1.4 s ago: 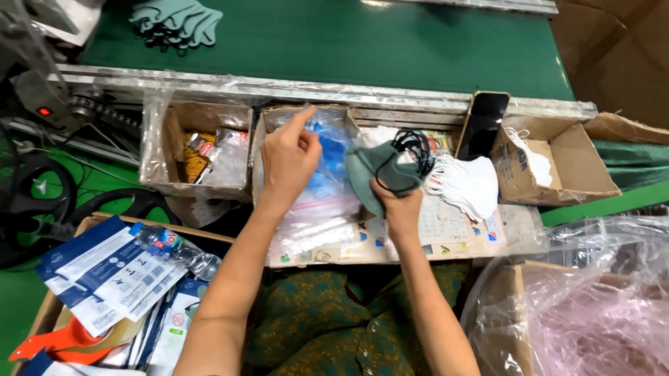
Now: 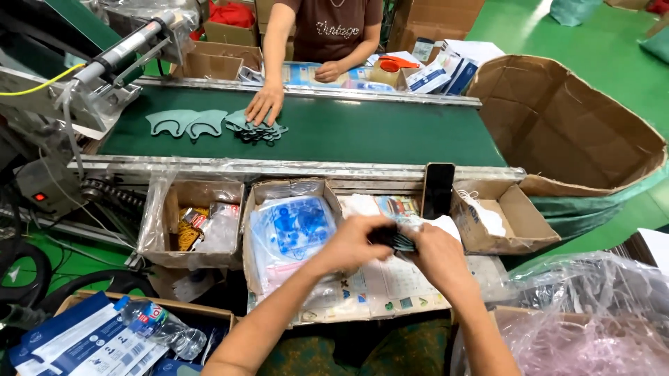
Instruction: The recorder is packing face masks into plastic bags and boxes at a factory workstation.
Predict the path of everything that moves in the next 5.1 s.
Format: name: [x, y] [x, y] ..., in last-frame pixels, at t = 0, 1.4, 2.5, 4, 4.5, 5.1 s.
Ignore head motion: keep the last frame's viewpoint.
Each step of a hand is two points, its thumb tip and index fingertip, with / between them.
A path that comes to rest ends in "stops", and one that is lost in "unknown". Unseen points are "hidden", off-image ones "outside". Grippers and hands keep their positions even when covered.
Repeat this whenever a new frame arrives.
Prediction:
stack of green face masks: [392, 237] [411, 303] [427, 303] [456, 188] [475, 141] [475, 141]
clear plastic bag: [385, 240] [412, 297] [425, 295] [459, 178] [476, 141] [476, 141]
stack of green face masks: hidden [218, 132] [218, 132] [218, 132] [218, 132] [278, 114]
left hand: [388, 252]/[400, 229] [417, 278]/[429, 257] [424, 290]/[431, 261] [323, 236]/[319, 226] [320, 255]/[328, 237] [303, 133]/[269, 96]
right hand: [409, 252]/[410, 237] [433, 289]/[434, 276] outside [494, 203]/[505, 205] [431, 238]/[436, 221] [442, 250]/[444, 239]

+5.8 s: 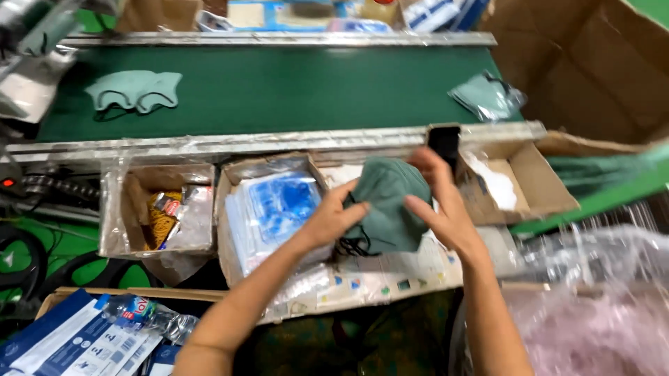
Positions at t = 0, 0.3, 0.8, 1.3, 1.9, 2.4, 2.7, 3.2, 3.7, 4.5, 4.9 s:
stack of green face masks: [387, 206] [518, 351] [418, 251] [401, 268] [410, 299] [435, 269] [435, 279] [391, 257] [393, 274] [381, 293] [388, 315]
clear plastic bag: hidden hidden [281, 225] [281, 225] [281, 225] [286, 217] [289, 220] [313, 247] [380, 286] [375, 293] [385, 309]
left hand: [367, 204]/[374, 192] [344, 226]/[359, 207] [410, 307]/[401, 233] [398, 292]/[383, 240] [406, 303]/[422, 254] [321, 222]/[319, 219] [314, 203]/[311, 204] [355, 247]/[354, 225] [390, 304]/[393, 246] [390, 295]/[400, 265] [395, 292]/[408, 240]
right hand: [408, 205]/[418, 162] [475, 278]/[464, 242] [434, 254]/[450, 235] [403, 289]/[428, 248] [403, 286]/[415, 245] [419, 283]/[431, 271] [419, 292]/[435, 274] [382, 263]/[388, 252] [425, 277]/[434, 265] [394, 297]/[394, 279] [420, 264]/[423, 252]

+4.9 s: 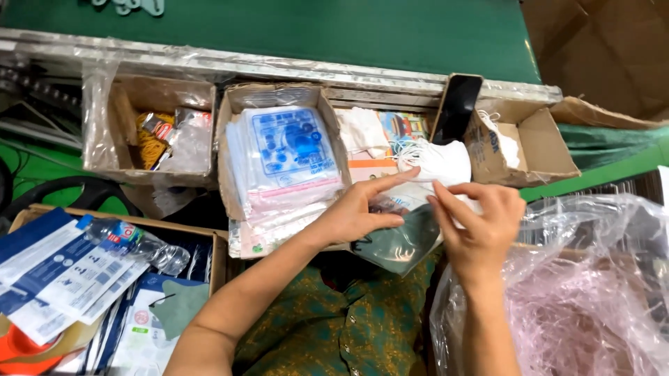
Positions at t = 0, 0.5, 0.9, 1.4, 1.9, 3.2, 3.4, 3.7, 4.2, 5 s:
stack of green face masks: [397, 240] [407, 239] [416, 238] [409, 266] [398, 252] [506, 40] [506, 40] [506, 40] hidden hidden
clear plastic bag: [400, 230] [409, 222] [420, 223] [409, 255] [399, 244] [509, 39] [509, 39] [509, 39] hidden hidden
stack of green face masks: hidden [118, 5] [118, 5] [118, 5] [118, 5] [118, 5] [118, 5] [118, 5] outside [415, 209]
left hand: [401, 222]/[420, 172] [404, 224]/[407, 167] [411, 226]/[416, 174] [389, 217]/[412, 205] [386, 215]/[379, 204] [296, 165]/[297, 145] [299, 108]/[295, 87] [299, 63]/[285, 15] [239, 15]/outside [354, 193]/[364, 174]
right hand: [432, 196]/[439, 182] [645, 280]/[643, 284] [546, 282]/[563, 258] [475, 257]/[468, 233] [448, 242]/[469, 247] [416, 209]/[416, 201] [404, 214]/[408, 203] [401, 220]/[405, 211] [387, 216]/[392, 209] [441, 224]/[441, 195]

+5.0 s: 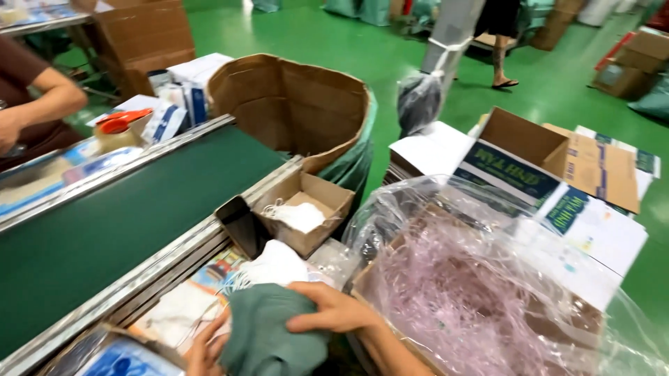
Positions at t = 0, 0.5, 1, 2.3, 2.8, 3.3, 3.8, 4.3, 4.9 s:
stack of green face masks: [272, 332] [266, 295] [263, 340] outside [269, 348] [252, 352] [224, 366] [238, 361] [263, 348]
clear plastic bag: outside outside outside outside outside [156, 358] [212, 366] [238, 364] [264, 343]
right hand: [292, 329]/[277, 304] [287, 301]/[290, 276] [285, 367]/[275, 317] outside/[247, 352] [275, 360]/[280, 343] [254, 372]/[250, 347] [245, 341]/[229, 327] [287, 343]/[284, 318] [283, 336]/[278, 315]

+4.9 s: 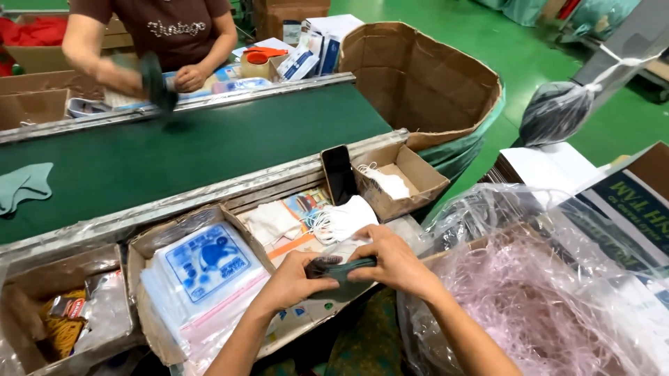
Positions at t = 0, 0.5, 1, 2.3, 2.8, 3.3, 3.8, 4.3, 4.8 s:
stack of green face masks: [342, 278] [341, 298] [353, 315] hidden hidden hidden [355, 299] [358, 325] [333, 294]
clear plastic bag: [340, 276] [337, 290] [344, 297] hidden hidden hidden [351, 287] [352, 317] [332, 287]
left hand: [335, 285]/[339, 264] [333, 282]/[338, 258] [343, 296]/[340, 246] unknown
right hand: [352, 279]/[352, 260] [344, 286]/[344, 271] [349, 250]/[344, 238] [567, 269]/[566, 266] [529, 311]/[526, 291] [405, 302]/[411, 257] [385, 275]/[375, 256] [400, 284]/[385, 268] [360, 265]/[378, 260]

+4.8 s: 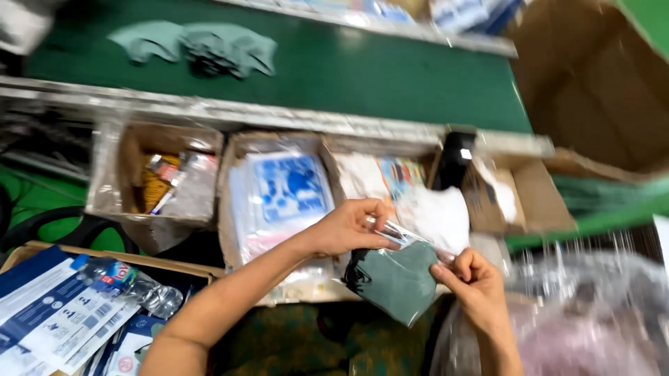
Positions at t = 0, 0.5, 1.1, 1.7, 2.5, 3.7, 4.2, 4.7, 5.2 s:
stack of green face masks: [395, 279] [510, 114] [510, 114] [510, 114] [510, 114] [510, 114] [510, 114] hidden hidden
clear plastic bag: [397, 272] [512, 115] [512, 115] [512, 115] [512, 115] [512, 115] [512, 115] hidden hidden
stack of green face masks: [227, 50] [236, 46] [387, 166] [503, 297] [404, 309] [422, 314] [405, 322] [449, 351] outside
clear plastic bag: [284, 198] [284, 198] [284, 198] [284, 198] [284, 198] [292, 208] [366, 267] [403, 294] [421, 308]
left hand: [389, 240]/[380, 224] [293, 66]/[244, 16] [354, 172]/[364, 158] [395, 299]/[381, 241] [392, 312]/[381, 247] [323, 207]/[324, 208] [372, 281]/[387, 241] [405, 308]/[419, 257] [418, 308]/[435, 276]
right hand: [440, 269]/[463, 275] [483, 196]/[492, 176] [426, 234]/[461, 184] [464, 264]/[481, 245] [386, 302]/[392, 270] [390, 303]/[406, 277] [405, 281]/[402, 265] [418, 312]/[432, 294] [435, 315]/[438, 293]

